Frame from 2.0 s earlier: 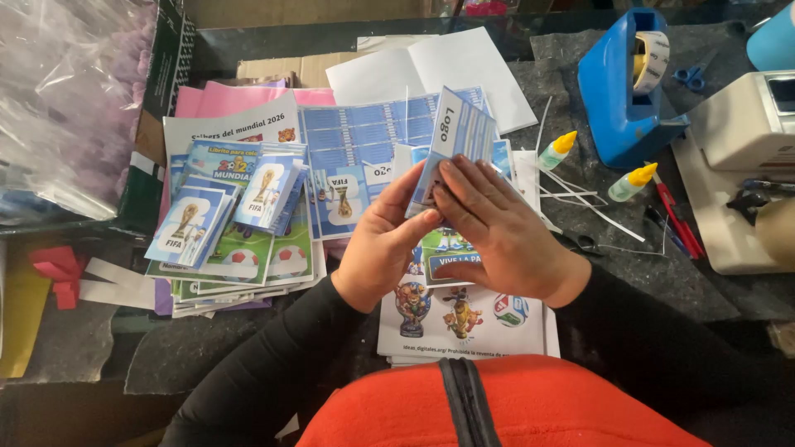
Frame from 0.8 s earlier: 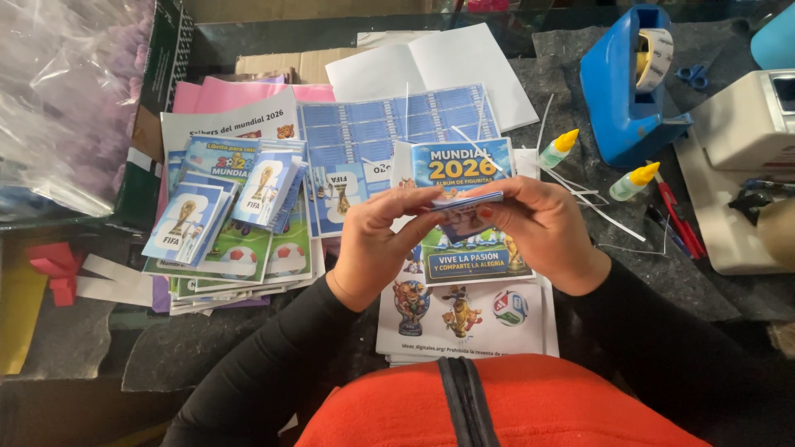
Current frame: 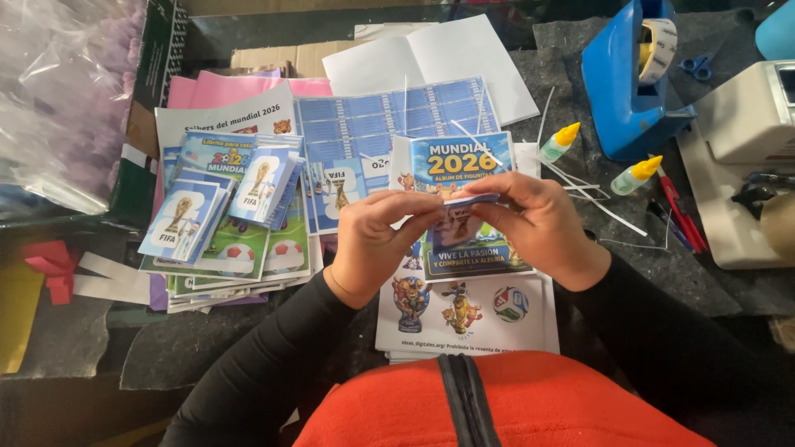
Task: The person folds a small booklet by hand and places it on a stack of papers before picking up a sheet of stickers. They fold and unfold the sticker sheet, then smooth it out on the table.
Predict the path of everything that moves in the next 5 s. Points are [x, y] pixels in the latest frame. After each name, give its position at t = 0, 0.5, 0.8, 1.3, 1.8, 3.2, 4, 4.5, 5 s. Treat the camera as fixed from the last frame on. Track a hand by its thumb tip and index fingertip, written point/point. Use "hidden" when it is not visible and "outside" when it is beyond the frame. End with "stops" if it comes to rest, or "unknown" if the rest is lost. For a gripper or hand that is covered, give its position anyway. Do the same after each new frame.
small folded FIFA paper packet: [463, 217] [464, 217] [464, 217] [467, 218] [471, 223] [480, 232] [454, 227] [456, 226] [454, 219]
left hand: [436, 215]/[438, 202] [439, 218]/[443, 200] [440, 220]/[447, 198] [438, 215]/[449, 195] [440, 219]/[438, 205] [458, 239]/[462, 228] [439, 221]/[446, 205] [444, 228]/[444, 215] [446, 228]/[438, 222]
right hand: [475, 210]/[470, 193] [468, 218]/[462, 195] [468, 220]/[460, 196] [469, 215]/[462, 191] [473, 215]/[468, 199] [489, 200]/[486, 191] [471, 224]/[467, 195] [468, 240]/[473, 215] [487, 220]/[476, 216]

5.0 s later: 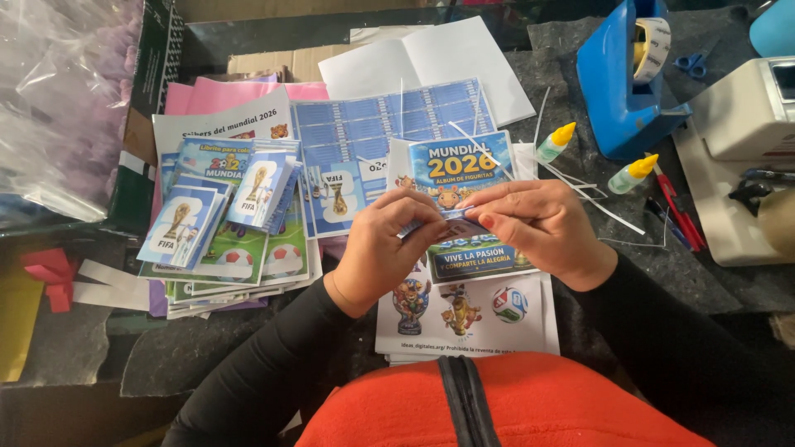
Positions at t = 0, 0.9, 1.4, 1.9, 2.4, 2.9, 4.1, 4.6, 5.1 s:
small folded FIFA paper packet: [452, 220] [455, 218] [458, 217] [459, 218] [460, 219] [458, 223] [475, 216] [480, 212] [475, 218]
left hand: [444, 229]/[436, 223] [443, 227]/[442, 221] [445, 228]/[446, 215] [445, 228]/[452, 213] [450, 231]/[454, 215] [450, 232]/[450, 220] [444, 226]/[446, 198] stops
right hand: [485, 220]/[474, 216] [465, 223]/[462, 209] [468, 224]/[464, 209] [470, 222]/[463, 209] [474, 222]/[465, 212] [472, 227]/[463, 215] [501, 186]/[492, 187] [503, 180]/[495, 180] [493, 187]/[485, 190]

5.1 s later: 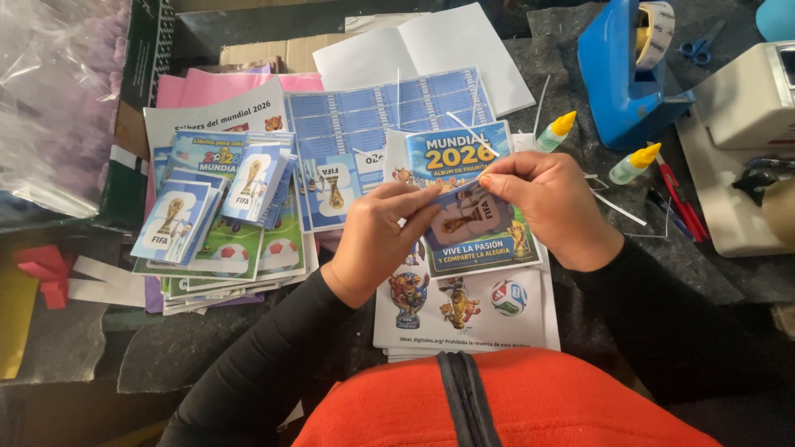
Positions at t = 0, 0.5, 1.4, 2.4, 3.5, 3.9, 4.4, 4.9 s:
small folded FIFA paper packet: [470, 212] [465, 218] [453, 234] [449, 233] [448, 196] stops
left hand: [436, 210]/[440, 187] [436, 211]/[440, 195] [442, 211]/[440, 206] [435, 219]/[442, 199] [464, 296]/[463, 217] [450, 302]/[464, 228] [448, 279]/[455, 235] [450, 281]/[456, 236]
right hand: [488, 180]/[480, 183] [480, 185]/[472, 187] [461, 216]/[452, 204] [456, 220]/[452, 210] [469, 186]/[472, 185] stops

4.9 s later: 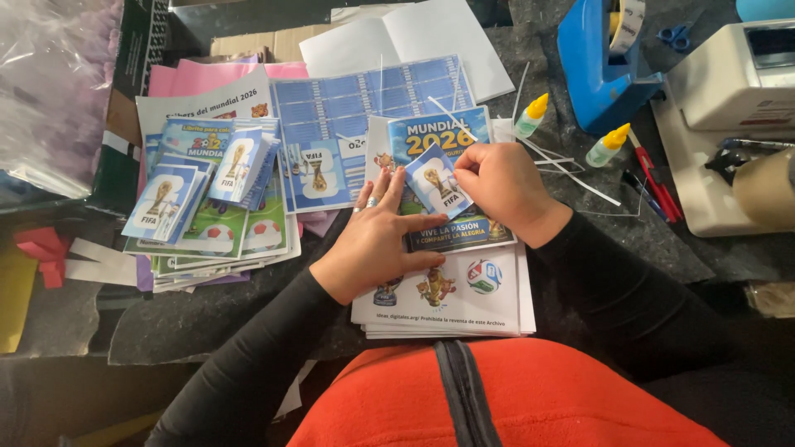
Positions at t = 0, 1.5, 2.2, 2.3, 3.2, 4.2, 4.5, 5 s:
small folded FIFA paper packet: [437, 181] [429, 186] [242, 173] [251, 172] [236, 179] stops
bunch of thin white paper strips: [556, 161] [556, 161] hidden hidden hidden [447, 162] [431, 166] [419, 155]
small glue bottle with yellow cap: [530, 115] [530, 115] [530, 115] [530, 115] [530, 115] [530, 115] [530, 115] [548, 108]
left hand: [439, 265]/[444, 220] [413, 196]/[423, 195] [225, 162]/[209, 150] [233, 171]/[194, 152] [398, 204]/[372, 175] [435, 168]/[455, 197] [431, 158]/[449, 168] [408, 163]/[427, 145]
right hand: [456, 173]/[459, 171] [454, 172]/[451, 172] [481, 158]/[477, 151] [495, 151]/[493, 147] [505, 181]/[515, 164] [446, 213]/[439, 205] [508, 149]/[510, 142] [545, 107]/[557, 87]

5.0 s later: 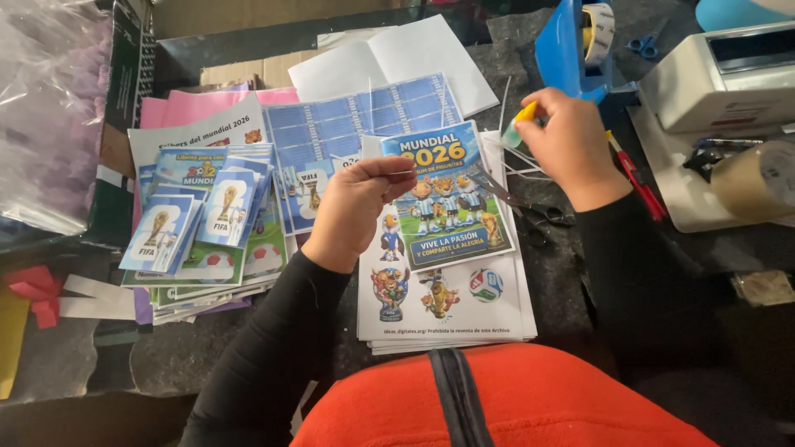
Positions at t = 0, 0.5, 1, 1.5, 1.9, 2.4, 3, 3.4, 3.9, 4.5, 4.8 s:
bunch of thin white paper strips: [400, 175] [400, 175] [400, 178] [400, 180] [429, 192] [331, 154] [345, 157] [343, 160] [352, 165] [376, 197] [379, 197]
left hand: [390, 184]/[407, 166] [392, 181]/[410, 168] [393, 181]/[413, 167] [392, 183]/[413, 170] [452, 230]/[446, 177] [339, 143]/[356, 190] [345, 155]/[363, 135] [359, 152]/[363, 155] [367, 144]/[381, 166] [373, 147]/[368, 193] [371, 149]/[370, 193]
right hand: [516, 124]/[526, 104] [520, 166]/[530, 136] [529, 162]/[530, 162] [521, 165]/[526, 158] [437, 221]/[439, 216] [488, 136]/[472, 126] [442, 144]/[437, 131] [440, 136]/[436, 127] [420, 121]/[426, 119] [492, 182]/[480, 168] [584, 223]/[584, 203]

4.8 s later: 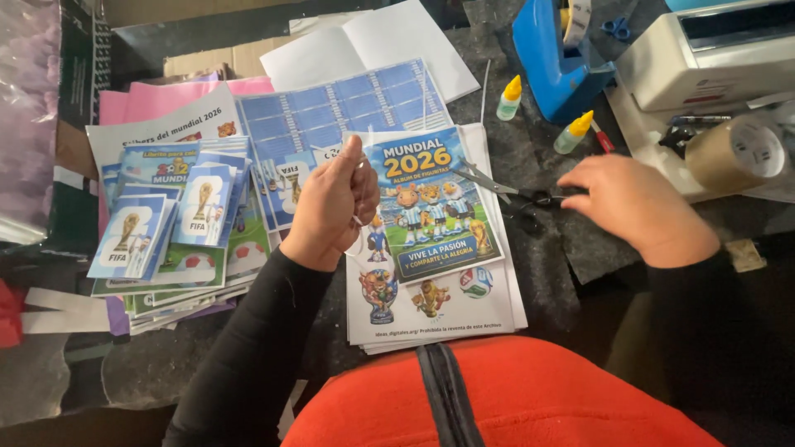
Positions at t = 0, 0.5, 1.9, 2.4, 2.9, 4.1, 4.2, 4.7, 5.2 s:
bunch of thin white paper strips: [360, 186] [366, 187] [365, 173] [358, 170] [359, 170] [379, 184] [382, 186] [361, 182] [374, 166]
left hand: [350, 136]/[351, 182] [365, 142]/[372, 169] [374, 155]/[380, 183] [377, 154]/[380, 187] [376, 157]/[379, 188] [380, 165]/[402, 171] [379, 168]/[401, 169] [360, 161]/[384, 166] [365, 159]/[391, 174]
right hand: [565, 203]/[566, 184] [596, 179]/[609, 179] [435, 73]/[450, 66] [413, 79]/[417, 63] [416, 93]/[422, 83] [468, 32]/[474, 31] [451, 23]/[459, 24] [361, 260]/[367, 254] [372, 213]/[375, 204]

